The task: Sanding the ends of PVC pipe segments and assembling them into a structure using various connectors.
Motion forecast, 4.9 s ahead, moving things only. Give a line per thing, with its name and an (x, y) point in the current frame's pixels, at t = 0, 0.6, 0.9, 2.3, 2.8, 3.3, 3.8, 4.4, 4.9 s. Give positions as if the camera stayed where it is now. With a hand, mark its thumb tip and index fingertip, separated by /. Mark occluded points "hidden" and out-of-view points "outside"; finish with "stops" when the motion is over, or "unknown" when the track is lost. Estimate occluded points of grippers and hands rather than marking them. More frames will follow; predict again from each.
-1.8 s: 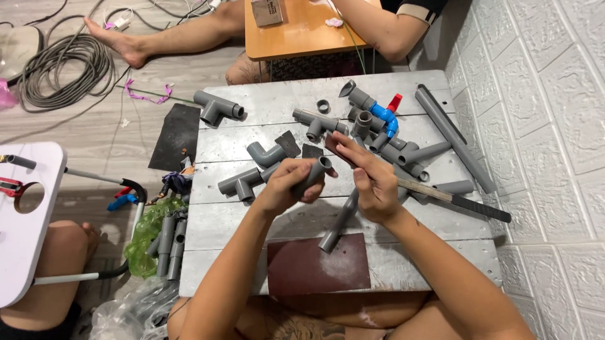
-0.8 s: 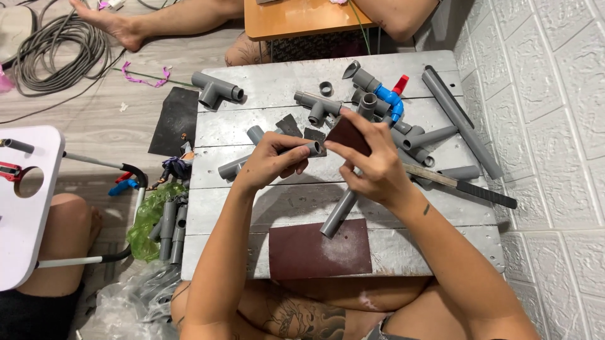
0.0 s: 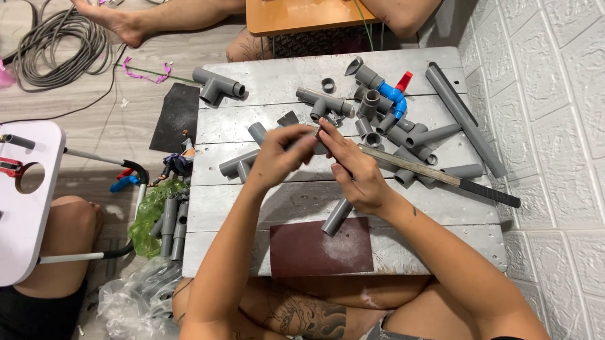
short gray PVC pipe segment: (304, 144) (310, 142) (318, 155) (264, 207) (298, 187) (303, 195) (302, 196) (311, 196) (308, 196)
small folded maroon sandpaper: (325, 138) (336, 136) (327, 134) (333, 130) (334, 150) (306, 176) (302, 176) (307, 164) (292, 176)
left hand: (317, 142)/(327, 136) (316, 136)/(322, 155) (326, 148)/(324, 165) (266, 219)/(282, 195) (298, 182)/(308, 173) (302, 188)/(311, 173) (300, 189)/(315, 187) (313, 195)/(326, 195) (309, 193)/(323, 197)
right hand: (334, 161)/(317, 132) (344, 148)/(332, 113) (337, 152)/(319, 124) (340, 145)/(326, 116) (333, 148)/(325, 144) (320, 173)/(305, 172) (324, 180)/(306, 177) (335, 173)/(312, 167) (317, 189)/(298, 179)

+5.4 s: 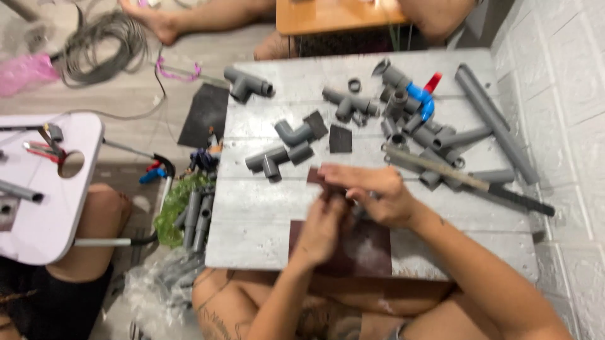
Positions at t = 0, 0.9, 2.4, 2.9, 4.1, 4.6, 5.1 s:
short gray PVC pipe segment: (332, 198) (347, 156) (333, 149) stops
small folded maroon sandpaper: (321, 178) (352, 137) (349, 139) (348, 136) (353, 138) (353, 143) (350, 141)
left hand: (340, 199)/(351, 209) (354, 157)/(353, 169) (338, 148)/(353, 147) (346, 150)/(351, 164) (343, 153)/(355, 144) (336, 150)/(349, 136) (342, 151)/(354, 144)
right hand: (346, 192)/(326, 177) (373, 153)/(357, 138) (360, 154)/(347, 132) (361, 152)/(346, 130) (364, 151)/(352, 127) (363, 158)/(346, 126) (365, 158)/(346, 131)

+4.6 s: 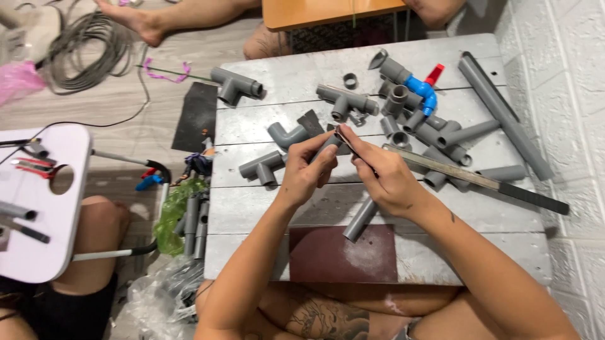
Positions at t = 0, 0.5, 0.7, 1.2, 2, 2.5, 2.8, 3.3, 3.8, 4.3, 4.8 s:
left hand: (330, 148)/(344, 132) (336, 149)/(349, 140) (330, 145)/(346, 136) (335, 150)/(349, 136) (340, 153)/(343, 166) (327, 145)/(344, 130) (330, 147)/(348, 137) (335, 151)/(347, 134) (340, 160)/(340, 140) (335, 160)/(342, 148) (332, 159)/(342, 143)
right hand: (359, 158)/(339, 123) (361, 157)/(339, 128) (361, 157)/(338, 129) (367, 152)/(346, 121) (362, 154)/(341, 127) (363, 156)/(342, 125) (360, 157)/(341, 126) (356, 158)/(345, 126) (355, 162)/(339, 130) (361, 162)/(351, 135) (357, 155)/(343, 130)

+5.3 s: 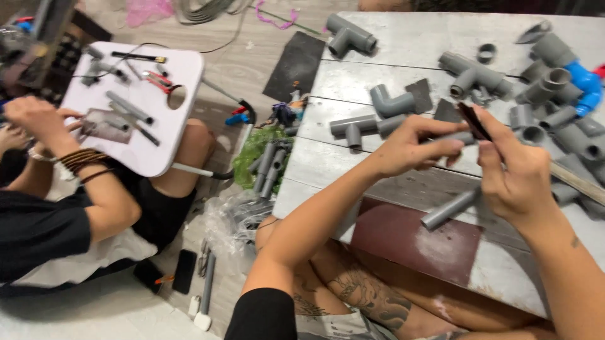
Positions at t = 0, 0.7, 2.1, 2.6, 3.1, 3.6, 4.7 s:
short gray PVC pipe segment: (451, 141) (442, 124) (442, 122) (447, 130) (447, 133) (446, 126) (455, 136)
small folded maroon sandpaper: (475, 124) (480, 120) (478, 118) (484, 125) (483, 126) stops
left hand: (455, 142)/(472, 128) (450, 125)/(467, 110) (454, 122)/(472, 110) (460, 132)/(477, 121) (461, 135)/(475, 139) (458, 128)/(475, 122) (474, 139)/(460, 160)

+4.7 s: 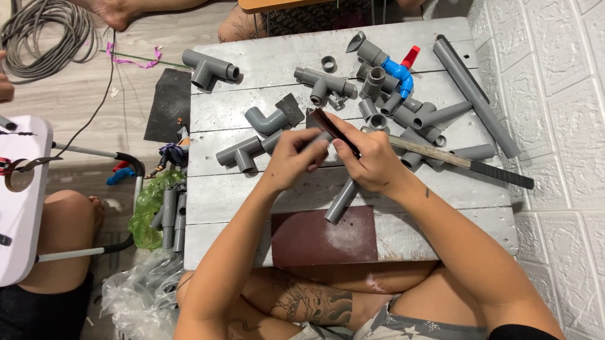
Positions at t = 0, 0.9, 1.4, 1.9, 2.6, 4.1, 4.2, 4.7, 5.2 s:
short gray PVC pipe segment: (317, 142) (314, 141) (318, 145) (313, 139) (305, 133) (307, 137) (313, 138) stops
small folded maroon sandpaper: (335, 131) (335, 131) (334, 131) (334, 132) (333, 130) (327, 126) (326, 123) (327, 127) (332, 127)
left hand: (331, 141)/(328, 160) (326, 141)/(331, 144) (332, 145)/(332, 157) (325, 139)/(330, 148) (313, 128)/(326, 122) (320, 136)/(325, 145) (322, 141)/(329, 146) (324, 147)/(332, 147) (324, 141)/(328, 134)

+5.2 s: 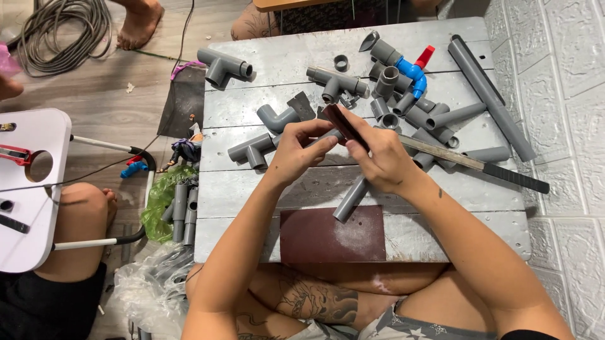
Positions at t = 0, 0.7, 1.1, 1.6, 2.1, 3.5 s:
short gray PVC pipe segment: (324, 140) (323, 139) (318, 136) (315, 133) stops
small folded maroon sandpaper: (344, 126) (344, 116) (330, 119) stops
left hand: (335, 139)/(339, 132) (336, 135)/(337, 126) (331, 129)/(330, 125) (329, 127)/(327, 121) stops
right hand: (351, 142)/(335, 105) (345, 126)/(341, 113) (345, 149)/(331, 117) (350, 139)/(331, 114) stops

